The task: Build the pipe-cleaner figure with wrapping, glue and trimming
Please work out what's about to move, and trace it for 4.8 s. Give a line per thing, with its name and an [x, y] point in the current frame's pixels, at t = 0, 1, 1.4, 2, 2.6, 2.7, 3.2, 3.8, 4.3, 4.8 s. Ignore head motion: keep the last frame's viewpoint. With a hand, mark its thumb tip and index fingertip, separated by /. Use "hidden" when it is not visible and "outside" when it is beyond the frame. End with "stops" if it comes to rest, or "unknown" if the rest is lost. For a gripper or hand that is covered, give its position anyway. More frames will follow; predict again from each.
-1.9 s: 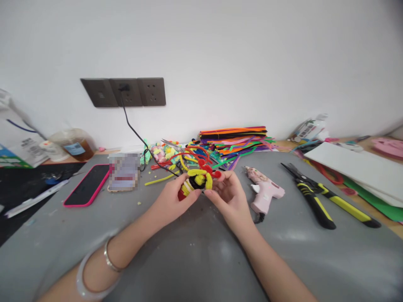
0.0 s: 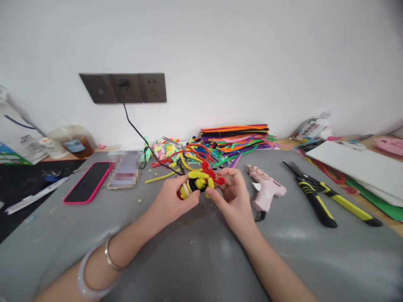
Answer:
left hand: [198, 192]/[195, 194] [198, 193]/[195, 193] [198, 194]/[192, 195] [197, 190]/[193, 193] [197, 191]/[193, 193] [197, 191]/[193, 193] [198, 191]/[194, 194] [198, 191]/[193, 195] [199, 191]/[195, 194] [198, 183]/[197, 182]
right hand: [206, 187]/[218, 177] [204, 189]/[217, 175] [204, 189]/[216, 175] [205, 187]/[215, 176] [206, 187]/[216, 175] [206, 187]/[216, 175] [205, 186]/[217, 176] [207, 186]/[218, 177] [206, 186]/[217, 176] [229, 175]/[222, 175]

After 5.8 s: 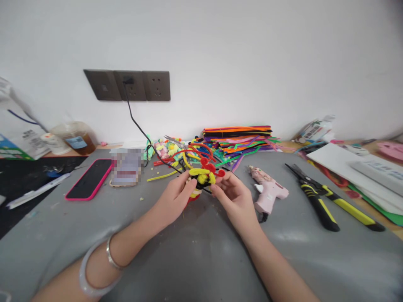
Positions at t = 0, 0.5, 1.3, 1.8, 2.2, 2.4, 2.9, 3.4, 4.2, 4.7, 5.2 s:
left hand: [198, 178]/[204, 180] [196, 181]/[199, 189] [198, 182]/[204, 184] [200, 185]/[203, 191] [196, 179]/[204, 173] [199, 178]/[203, 171] [204, 183]/[206, 173] [200, 181]/[195, 162] [192, 180]/[193, 172] stops
right hand: [211, 184]/[214, 184] [210, 185]/[214, 185] [209, 185]/[217, 183] [209, 186]/[220, 182] [221, 179]/[219, 176] [214, 181]/[212, 176] [202, 189]/[204, 177] [205, 188]/[209, 178] [204, 190]/[205, 183] [204, 190]/[204, 182] [207, 189]/[201, 182]

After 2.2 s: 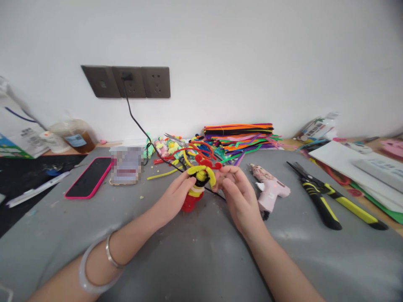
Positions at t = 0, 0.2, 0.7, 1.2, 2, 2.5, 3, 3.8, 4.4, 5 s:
red and yellow pipe-cleaner figure: [197, 184] [201, 182] [204, 181] [206, 178] [203, 182] [203, 182] [202, 181] [200, 184] [201, 184] [205, 185]
left hand: [197, 177]/[205, 171] [200, 177]/[204, 170] [204, 181]/[206, 171] [201, 180]/[195, 161] [192, 178]/[193, 170] [193, 180]/[193, 170] [192, 180]/[192, 171] [193, 178]/[189, 170] [196, 179]/[191, 171] [195, 182]/[194, 173]
right hand: [222, 178]/[220, 174] [215, 179]/[212, 174] [203, 188]/[205, 175] [206, 186]/[210, 176] [205, 189]/[205, 181] [205, 188]/[204, 181] [208, 188]/[202, 180] [200, 191]/[198, 183] [202, 189]/[200, 178] [207, 190]/[203, 181]

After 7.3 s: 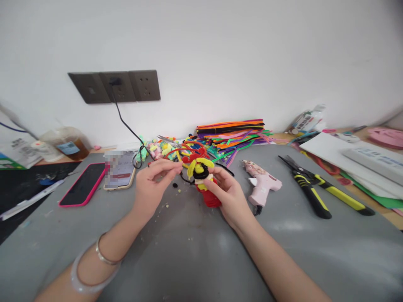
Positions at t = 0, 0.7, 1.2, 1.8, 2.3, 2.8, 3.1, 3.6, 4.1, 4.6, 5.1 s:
left hand: [178, 168]/[182, 168] [183, 168]/[184, 171] [185, 170]/[180, 181] [199, 182]/[203, 176] [199, 182]/[207, 180] stops

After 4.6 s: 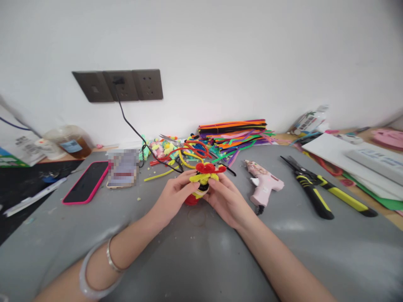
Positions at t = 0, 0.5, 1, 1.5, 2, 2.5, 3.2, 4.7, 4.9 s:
red and yellow pipe-cleaner figure: [203, 183] [203, 183] [203, 183] [191, 175] [185, 164] [187, 170] stops
left hand: [202, 183]/[209, 177] [201, 183]/[210, 177] [201, 184]/[209, 178] [193, 170]/[196, 172] [183, 156]/[185, 161] [184, 163]/[189, 161] stops
right hand: [209, 179]/[205, 172] [209, 179]/[203, 172] [208, 179]/[203, 171] [195, 165]/[192, 164] [183, 151]/[182, 153] [187, 157]/[182, 160] stops

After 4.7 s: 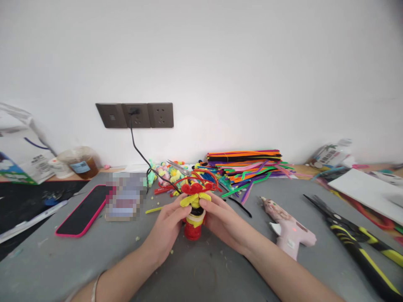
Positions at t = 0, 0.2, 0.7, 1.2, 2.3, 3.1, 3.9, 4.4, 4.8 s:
red and yellow pipe-cleaner figure: [195, 213] [195, 213] [195, 212] [194, 213] [198, 210] [220, 209] [230, 219] [239, 228] [227, 224]
left hand: [193, 204]/[197, 200] [193, 205]/[196, 200] [194, 205]/[198, 199] [194, 204]/[198, 200] [197, 206]/[204, 191] [200, 207]/[194, 211] [203, 207]/[196, 214] [205, 210]/[192, 217] [203, 208]/[193, 214]
right hand: [199, 200]/[193, 197] [199, 200]/[193, 197] [198, 199]/[191, 197] [198, 200]/[192, 198] [204, 191]/[191, 195] [223, 174]/[196, 186] unknown

